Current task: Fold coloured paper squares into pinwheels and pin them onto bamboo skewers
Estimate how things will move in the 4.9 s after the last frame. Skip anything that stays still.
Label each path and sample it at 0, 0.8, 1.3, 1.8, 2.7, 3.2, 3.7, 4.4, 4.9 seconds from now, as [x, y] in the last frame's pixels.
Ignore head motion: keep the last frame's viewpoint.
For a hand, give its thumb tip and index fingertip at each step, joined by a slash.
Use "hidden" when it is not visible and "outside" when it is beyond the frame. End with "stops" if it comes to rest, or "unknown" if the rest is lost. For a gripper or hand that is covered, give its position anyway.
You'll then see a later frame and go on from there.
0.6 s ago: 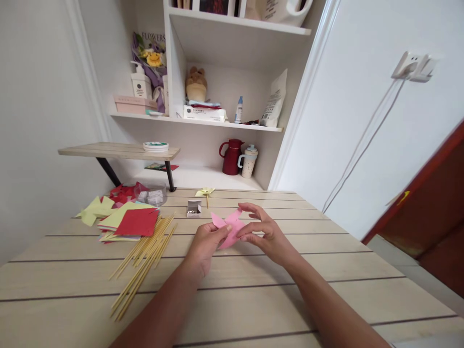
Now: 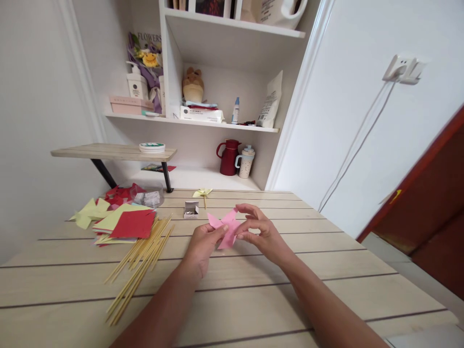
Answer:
pink paper pinwheel: [226, 228] [228, 227] [228, 225] [228, 226] [226, 223] [228, 219] [230, 218] [235, 220] [232, 224]
left hand: [232, 226]/[231, 231] [234, 226]/[232, 225] [236, 226]/[232, 226] [234, 227]/[232, 228] [229, 226]/[228, 227] [229, 224]/[228, 225] [232, 223]/[230, 222] [228, 225]/[221, 205] unknown
right hand: [237, 235]/[236, 239] [238, 230]/[241, 237] [238, 230]/[243, 236] [238, 229]/[243, 236] [237, 229]/[241, 231] [235, 230]/[245, 197] [235, 227]/[231, 218] [242, 221]/[241, 221] [237, 226]/[236, 229]

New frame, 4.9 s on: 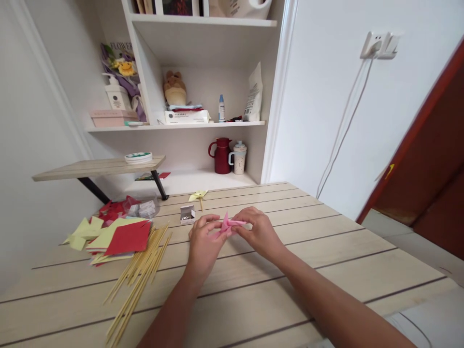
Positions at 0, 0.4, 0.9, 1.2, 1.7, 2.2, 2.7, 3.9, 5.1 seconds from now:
pink paper pinwheel: [227, 225] [227, 226] [224, 222] [208, 221] [203, 220] [180, 210] [156, 217] [185, 214] [192, 215]
small box of thumbtacks: [187, 215] [187, 215] [187, 215] [187, 215] [187, 215] [186, 216] [185, 217] [237, 221] [235, 213]
right hand: [232, 226]/[231, 229] [230, 228]/[230, 232] [235, 220]/[233, 215] [245, 208]/[239, 208] [232, 226]/[230, 228] [217, 228]/[213, 226] [189, 211]/[188, 212] [240, 217]/[236, 219] [236, 207]/[238, 211]

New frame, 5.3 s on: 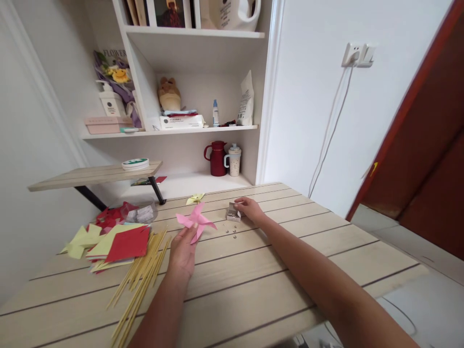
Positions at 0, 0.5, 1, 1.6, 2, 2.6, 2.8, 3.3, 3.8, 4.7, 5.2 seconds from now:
pink paper pinwheel: [196, 221] [196, 222] [209, 225] [218, 229] [221, 230] [221, 230] [221, 229] [220, 229] [218, 229] [202, 223] [201, 223]
left hand: [197, 225]/[196, 223] [200, 225]/[199, 223] [211, 228]/[210, 225] [222, 231]/[220, 227] [223, 233]/[221, 230] [224, 233]/[221, 228] [224, 234]/[221, 229] [223, 233]/[221, 231] [219, 232]/[219, 229] [204, 226]/[202, 225] [204, 226]/[203, 225]
right hand: [234, 205]/[236, 205] [245, 224]/[245, 226] [225, 224]/[222, 218] [221, 233]/[225, 234] [223, 232]/[230, 235] [225, 230]/[231, 235] [225, 230]/[231, 235] [224, 231]/[231, 237] [225, 224]/[231, 234] [243, 227]/[238, 227] [239, 227]/[234, 226]

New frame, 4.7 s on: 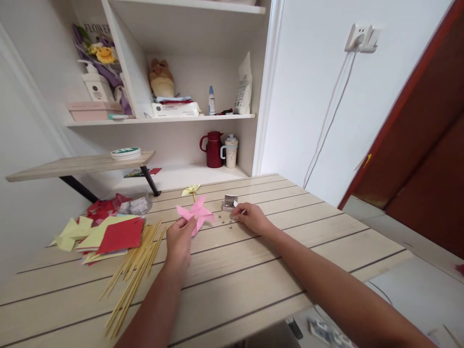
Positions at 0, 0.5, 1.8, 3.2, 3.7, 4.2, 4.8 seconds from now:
right hand: [238, 218]/[233, 218] [234, 218]/[229, 217] [234, 219]/[230, 219] [233, 219]/[228, 218] [234, 219]/[231, 221] [233, 212]/[232, 215] [227, 214]/[226, 218]

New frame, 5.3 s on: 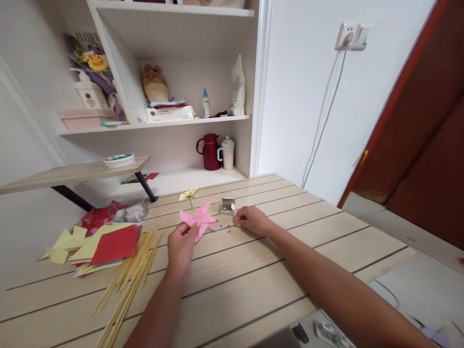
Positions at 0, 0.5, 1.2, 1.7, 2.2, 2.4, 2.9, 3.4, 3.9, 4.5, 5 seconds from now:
pink paper pinwheel: [199, 219] [198, 220] [199, 220] [196, 217] [204, 217] [206, 218] [209, 219] [210, 220] [212, 219] stops
metal thumbtack: hidden hidden [233, 226] [224, 216] [214, 225] hidden hidden hidden hidden hidden hidden
left hand: [202, 222]/[199, 220] [201, 223]/[198, 219] [201, 223]/[198, 220] [199, 220]/[199, 217] [207, 222]/[207, 217] [209, 222]/[209, 218] [210, 223]/[213, 219] [210, 223]/[213, 222] [209, 222]/[211, 226] [207, 225]/[212, 226] [207, 225]/[214, 223]
right hand: [242, 225]/[238, 228] [239, 227]/[235, 227] [237, 226]/[236, 227] [224, 218]/[227, 217] [214, 226]/[215, 227] [215, 225]/[217, 227] [217, 223]/[220, 227] [217, 224]/[220, 228] [216, 222]/[221, 224] [215, 221]/[222, 193] [215, 221]/[217, 197]

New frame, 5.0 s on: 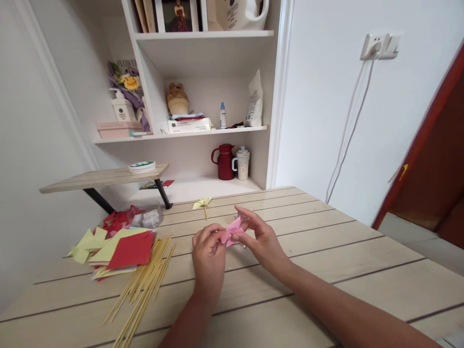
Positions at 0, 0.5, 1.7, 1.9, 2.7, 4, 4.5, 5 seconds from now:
right hand: [233, 234]/[235, 208] [233, 234]/[233, 227] [234, 232]/[234, 231] [234, 232]/[233, 231] [232, 231]/[231, 231] [233, 229]/[235, 217] [233, 230]/[232, 223] [232, 230]/[233, 231]

